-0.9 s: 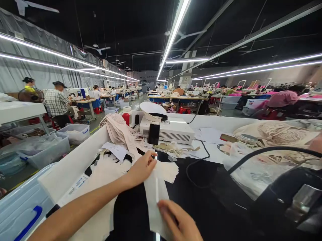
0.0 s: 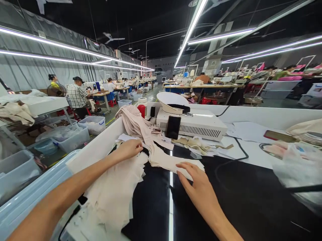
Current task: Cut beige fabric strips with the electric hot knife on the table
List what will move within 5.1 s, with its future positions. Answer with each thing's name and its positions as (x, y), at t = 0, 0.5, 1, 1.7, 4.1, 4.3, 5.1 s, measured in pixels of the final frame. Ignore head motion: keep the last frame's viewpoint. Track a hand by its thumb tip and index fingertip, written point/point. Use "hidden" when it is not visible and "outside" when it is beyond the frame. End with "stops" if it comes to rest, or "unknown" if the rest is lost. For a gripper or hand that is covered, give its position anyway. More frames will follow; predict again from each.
beige curved fabric piece: (118, 184) (116, 189) (119, 207) (148, 224) (168, 203) (163, 206) (162, 211)
left hand: (141, 149)/(142, 150) (127, 169)/(124, 169) (143, 185)/(137, 182) (162, 194)/(156, 195) outside/(188, 239) outside/(185, 240) outside
right hand: (180, 171)/(176, 167) (172, 195)/(169, 194) (162, 197)/(162, 182) (156, 224)/(155, 222) (210, 199)/(192, 185) (217, 205)/(194, 185) unknown

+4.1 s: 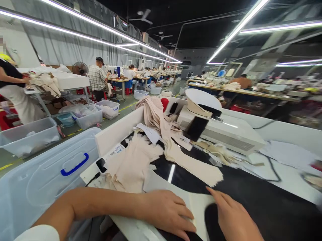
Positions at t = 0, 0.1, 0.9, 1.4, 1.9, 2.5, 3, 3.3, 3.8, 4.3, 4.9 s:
beige curved fabric piece: (179, 195) (173, 196) (172, 199) (173, 197) (174, 198) (175, 199) (174, 197) stops
left hand: outside/(191, 230) outside/(189, 230) outside outside outside outside (198, 239)/outside (193, 234)/outside (193, 236)/outside (192, 235)/outside (189, 233)/outside
right hand: (222, 206)/(204, 188) (232, 214)/(209, 188) unknown

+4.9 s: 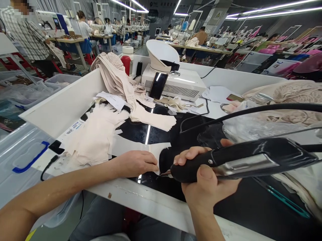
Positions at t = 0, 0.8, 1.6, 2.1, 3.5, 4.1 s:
black electric hot knife: (237, 159) (234, 156) (237, 165) (270, 160) (228, 149) (231, 138)
beige curved fabric piece: (140, 148) (139, 147) (139, 149) (137, 157) (130, 158) (135, 160)
left hand: (152, 165)/(157, 172) (154, 166)/(157, 172) (149, 165)/(158, 170) (146, 178)/(155, 186) (160, 165)/(160, 166) (156, 156)/(157, 157)
right hand: (197, 158)/(224, 142) (194, 153)/(219, 138) (196, 162)/(222, 145) (232, 157)/(254, 144) (217, 155)/(233, 144) (224, 152)/(263, 140)

